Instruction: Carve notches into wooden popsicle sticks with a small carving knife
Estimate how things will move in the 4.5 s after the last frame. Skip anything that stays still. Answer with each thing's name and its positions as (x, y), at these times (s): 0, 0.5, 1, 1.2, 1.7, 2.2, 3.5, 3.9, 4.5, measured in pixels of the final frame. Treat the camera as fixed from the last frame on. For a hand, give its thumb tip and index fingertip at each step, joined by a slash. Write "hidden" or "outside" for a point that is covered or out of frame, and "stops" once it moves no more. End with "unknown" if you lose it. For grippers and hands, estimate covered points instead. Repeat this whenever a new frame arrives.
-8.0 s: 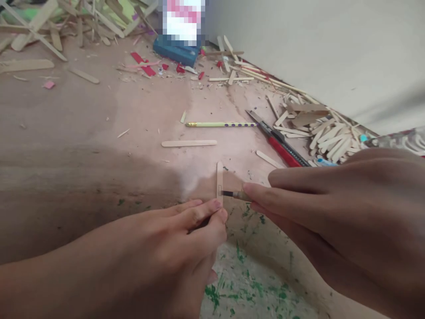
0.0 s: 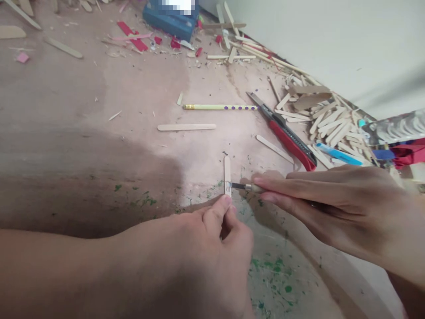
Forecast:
small carving knife: hidden (256, 189) (262, 190) (265, 190) (259, 193) (257, 196) (258, 192) (257, 191) (256, 194)

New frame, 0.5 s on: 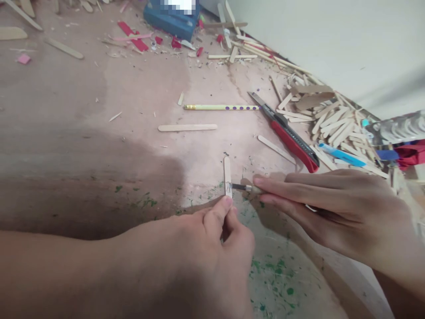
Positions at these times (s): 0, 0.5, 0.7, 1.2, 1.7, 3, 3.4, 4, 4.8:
small carving knife: (258, 190) (264, 191) (268, 191) (261, 194) (259, 197) (259, 193) (259, 192) (257, 195) (258, 198)

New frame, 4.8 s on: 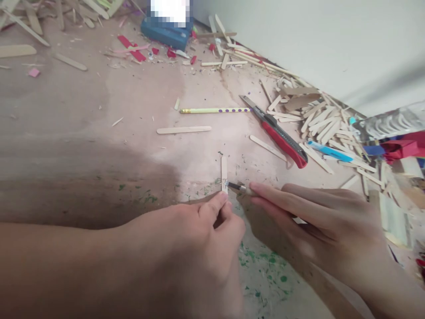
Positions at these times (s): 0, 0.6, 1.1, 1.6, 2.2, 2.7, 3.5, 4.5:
small carving knife: (250, 191) (248, 196) (289, 210) (310, 228) (246, 220) (235, 213) (232, 215) (230, 213)
notched wooden popsicle stick: (224, 183) (224, 183) (226, 183) (229, 207) (207, 206) (204, 204) (202, 205) (198, 203)
left hand: (224, 249)/(221, 231) (223, 249)/(223, 233) (222, 244)/(224, 234) (228, 178)/(236, 187) (190, 192)/(191, 202) (187, 188)/(190, 202) (192, 189)/(191, 202) (188, 182)/(193, 200)
right hand: (259, 200)/(251, 190) (255, 204)/(243, 196) (269, 200)/(252, 192) (291, 218)/(264, 209) (255, 229)/(230, 209) (250, 221)/(221, 203) (246, 226)/(217, 206) (241, 224)/(220, 206)

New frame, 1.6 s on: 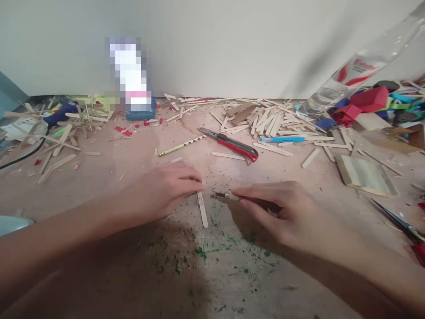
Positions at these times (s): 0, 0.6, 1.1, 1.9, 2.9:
small carving knife: (256, 202) (214, 212) (206, 209) stops
notched wooden popsicle stick: (202, 206) (187, 211) (185, 210) (183, 211) (179, 210)
left hand: (194, 187)/(205, 191) (172, 205)/(178, 213) (172, 203)/(177, 212) (173, 202)/(178, 212) (168, 198)/(178, 211)
right hand: (241, 200)/(226, 200) (222, 216)/(202, 207) (217, 211)/(195, 205) (217, 216)/(191, 208) (215, 217)/(196, 208)

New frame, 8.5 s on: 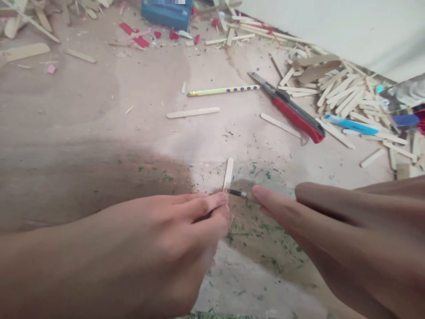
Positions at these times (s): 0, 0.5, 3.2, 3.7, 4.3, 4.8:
small carving knife: (259, 197) (259, 197) hidden hidden (306, 174) (291, 189)
notched wooden popsicle stick: (227, 184) (225, 186) hidden hidden (221, 185) (217, 188)

